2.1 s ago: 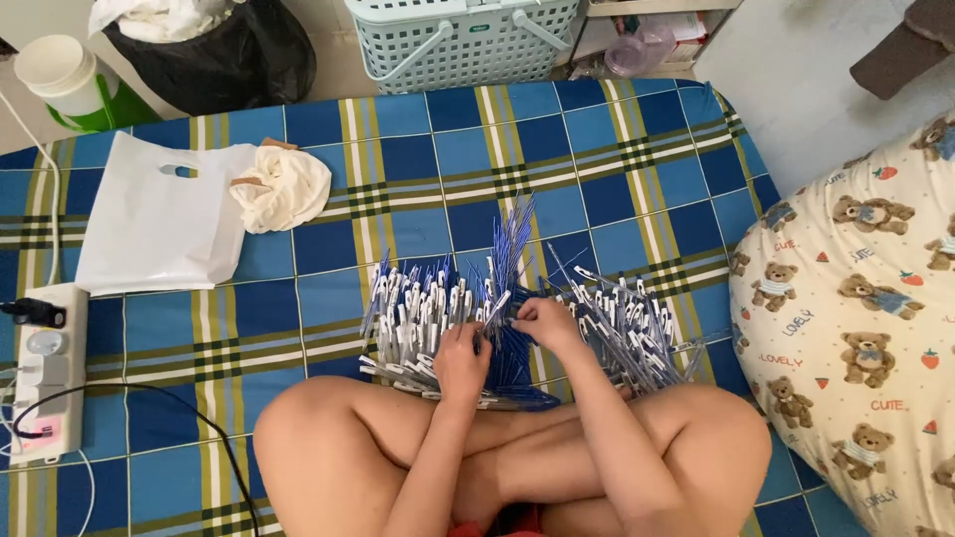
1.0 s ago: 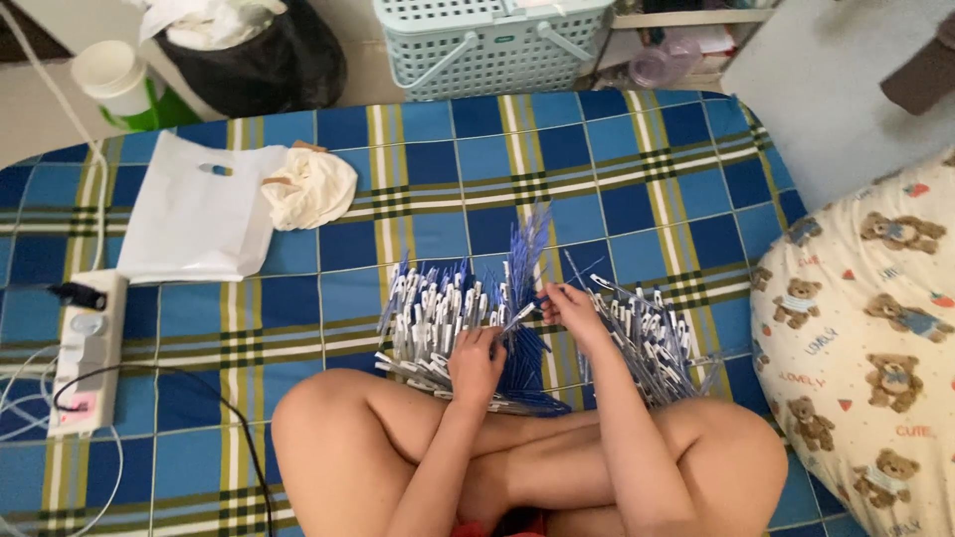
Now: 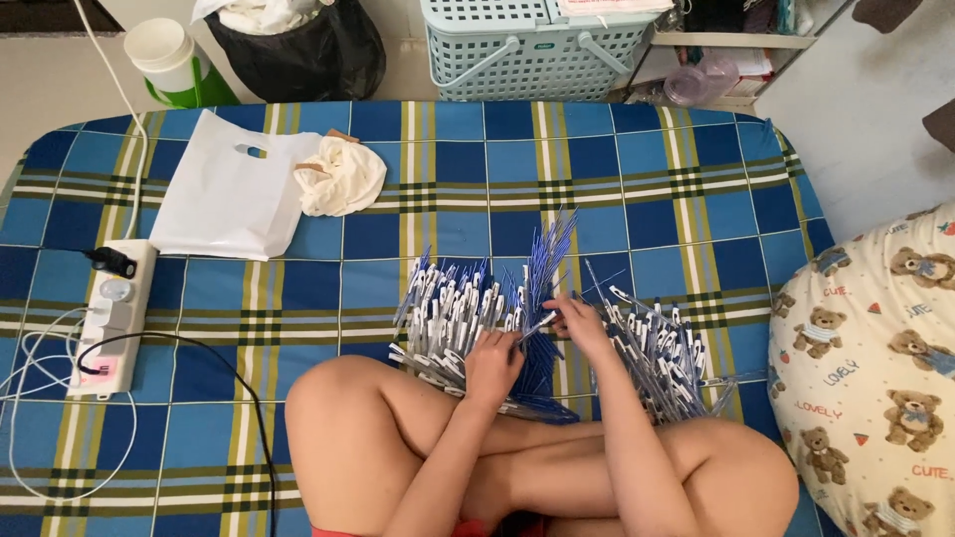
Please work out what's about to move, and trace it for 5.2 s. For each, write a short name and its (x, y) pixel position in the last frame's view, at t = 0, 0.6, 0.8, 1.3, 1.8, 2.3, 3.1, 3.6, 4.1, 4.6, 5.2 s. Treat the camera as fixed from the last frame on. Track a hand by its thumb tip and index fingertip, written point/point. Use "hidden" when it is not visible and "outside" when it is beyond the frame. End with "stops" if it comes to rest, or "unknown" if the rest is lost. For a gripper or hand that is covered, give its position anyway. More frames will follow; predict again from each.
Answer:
clear pen with white clip: (539, 325) (540, 328) (544, 330) (540, 334) (617, 302) hidden hidden hidden hidden hidden hidden
right hand: (559, 293)/(546, 305) (558, 295)/(541, 298) (560, 291)/(542, 293) (551, 291)/(533, 303) (599, 296)/(612, 300) (530, 303)/(540, 307) (555, 291)/(549, 293) (540, 296)/(538, 297) (558, 346)/(560, 338) (561, 315)/(551, 310) (559, 311)/(556, 296)

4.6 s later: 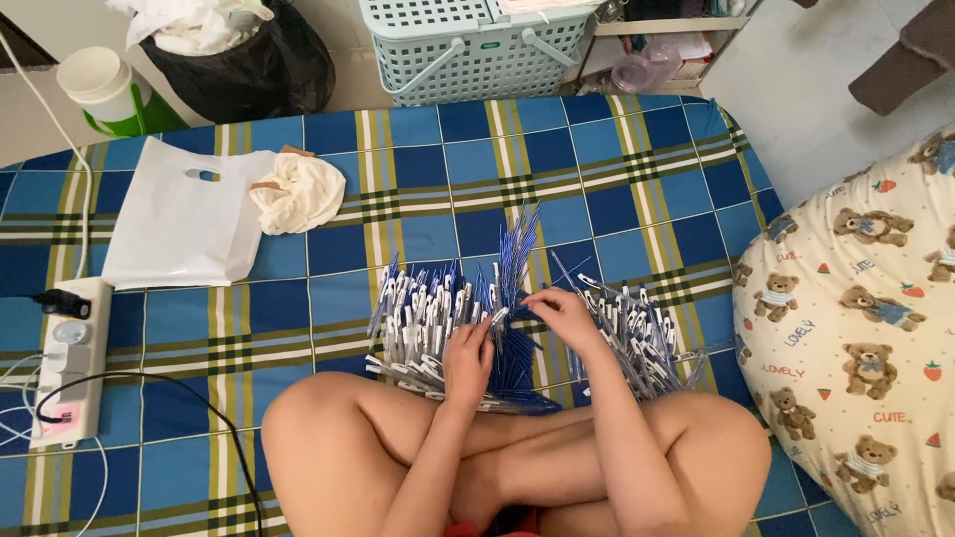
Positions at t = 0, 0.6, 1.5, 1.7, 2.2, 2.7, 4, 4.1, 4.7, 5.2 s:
clear pen with white clip: (495, 319) (502, 324) (503, 328) (519, 336) (574, 304) hidden hidden hidden hidden hidden
clear pen with white clip: hidden hidden hidden hidden hidden (482, 323) (503, 329) stops
thin blue ink refill: hidden hidden hidden hidden hidden (519, 275) (524, 304) (518, 310) hidden hidden
right hand: (531, 306)/(521, 302) (530, 302)/(526, 288) (506, 313)/(503, 301) (509, 309)/(507, 292) (564, 301)/(568, 287) (512, 289)/(519, 282) (526, 297)/(529, 287) (520, 302)/(537, 283) (539, 324)/(537, 319) (546, 307)/(541, 305)

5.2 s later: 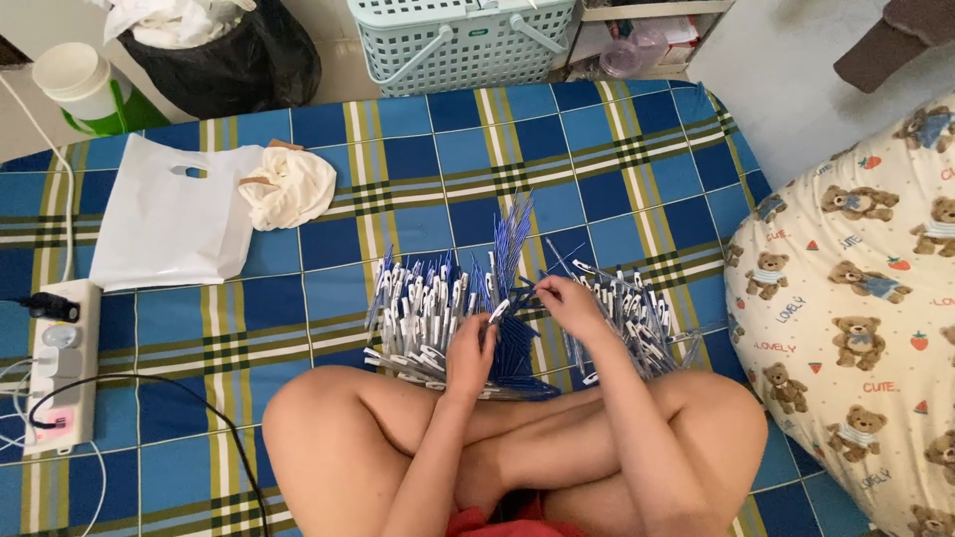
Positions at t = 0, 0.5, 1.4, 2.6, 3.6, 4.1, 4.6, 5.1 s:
clear pen with white clip: hidden hidden hidden hidden hidden (488, 268) (488, 268) (481, 288)
small blue pen plunger: (530, 283) (527, 300) (523, 311) (519, 303) hidden hidden hidden hidden
left hand: (490, 323)/(491, 315) (491, 324)/(494, 317) (499, 328)/(504, 322) (491, 322)/(498, 317) (499, 328)/(506, 322) (494, 305)/(485, 295) (492, 301)/(482, 284) (480, 316)/(470, 308)
right hand: (539, 294)/(535, 292) (535, 299)/(533, 296) (523, 308)/(525, 300) (521, 309)/(522, 294) (519, 306)/(510, 295) (609, 268)/(609, 248) (514, 276)/(516, 270) (502, 282)/(510, 271)

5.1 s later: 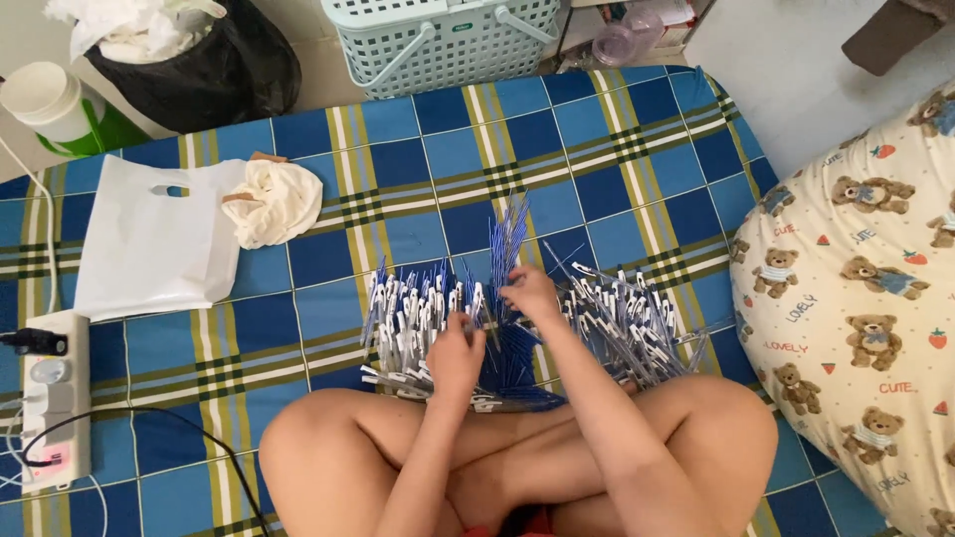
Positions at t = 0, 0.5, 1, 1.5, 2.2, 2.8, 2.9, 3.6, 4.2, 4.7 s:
clear pen with white clip: (476, 303) (489, 323) (491, 325) (491, 322) (494, 322) (504, 323) (504, 323) (508, 326) (513, 332) (517, 332)
small blue pen plunger: hidden hidden hidden (543, 290) (528, 292) (525, 301) (526, 294) (526, 311) (529, 308) (535, 307)
left hand: (476, 331)/(466, 322) (474, 345)/(473, 337) (479, 348)/(478, 339) (479, 342)/(477, 331) (478, 339)/(483, 328) (487, 344)/(495, 333) (486, 344)/(496, 334) (488, 346)/(497, 333) (498, 353)/(513, 342) (501, 351)/(516, 343)
right hand: (499, 293)/(507, 280) (526, 280)/(518, 282) (524, 281)/(519, 282) (547, 308)/(544, 304) (541, 306)/(535, 294) (519, 308)/(522, 293) (520, 299)/(521, 285) (532, 309)/(529, 301) (535, 295)/(524, 289) (542, 291)/(531, 291)

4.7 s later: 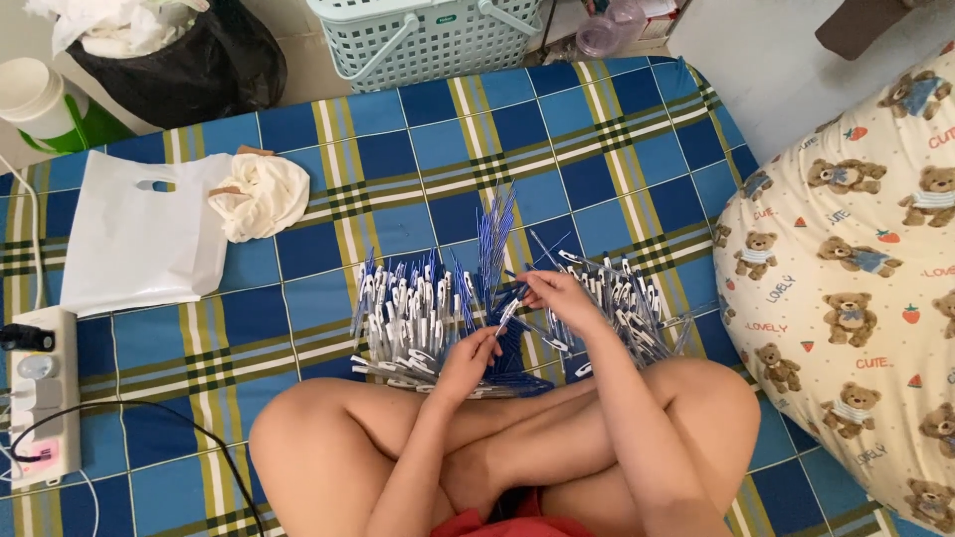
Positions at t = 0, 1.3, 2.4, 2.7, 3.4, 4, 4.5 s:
clear pen with white clip: hidden (468, 284) (481, 308) (481, 304) (485, 304) (494, 311) (501, 315)
small blue pen plunger: hidden hidden hidden hidden (513, 278) (513, 296) (515, 300)
left hand: (490, 337)/(504, 329) (483, 304)/(469, 283) (477, 323)/(475, 313) (479, 320)/(477, 309) (481, 320)/(482, 308) (487, 326)/(490, 313) (491, 326)/(498, 315)
right hand: (528, 276)/(518, 277) (517, 287)/(512, 279) (498, 269)/(500, 275) (488, 283)/(490, 288) (528, 280)/(520, 277) (524, 284)/(517, 274) (512, 305)/(515, 299)

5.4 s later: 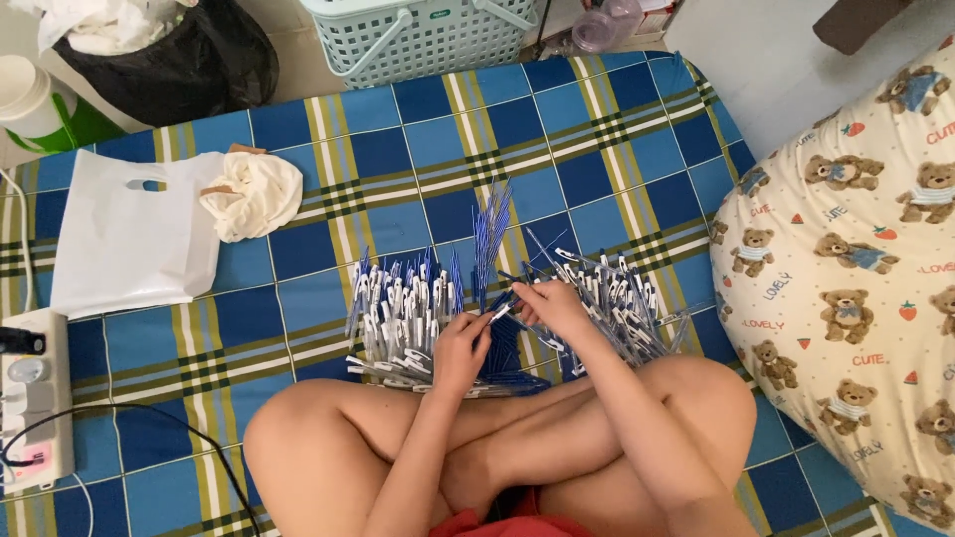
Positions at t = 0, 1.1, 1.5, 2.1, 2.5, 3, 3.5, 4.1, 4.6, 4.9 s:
clear pen with white clip: (498, 313) (572, 260) hidden hidden hidden hidden hidden hidden hidden hidden
clear pen with white clip: hidden hidden (464, 299) (474, 296) (476, 300) (480, 310) (479, 309) (485, 313) stops
thin blue ink refill: hidden hidden hidden (502, 227) (500, 254) (500, 280) (500, 281) hidden hidden hidden
left hand: (485, 323)/(493, 314) (455, 314)/(448, 299) (462, 312)/(453, 292) (475, 312)/(470, 298) (475, 316)/(472, 300) (476, 326)/(475, 310) (474, 325)/(473, 308) (484, 324)/(480, 312) stops
right hand: (511, 282)/(518, 312) (578, 274)/(577, 261) (516, 270)/(511, 266) (493, 238)/(509, 220) (497, 249)/(508, 238) (499, 268)/(509, 257) (511, 265)/(510, 259) (516, 286)/(514, 267) (500, 290)/(507, 291) (495, 295)/(503, 269)

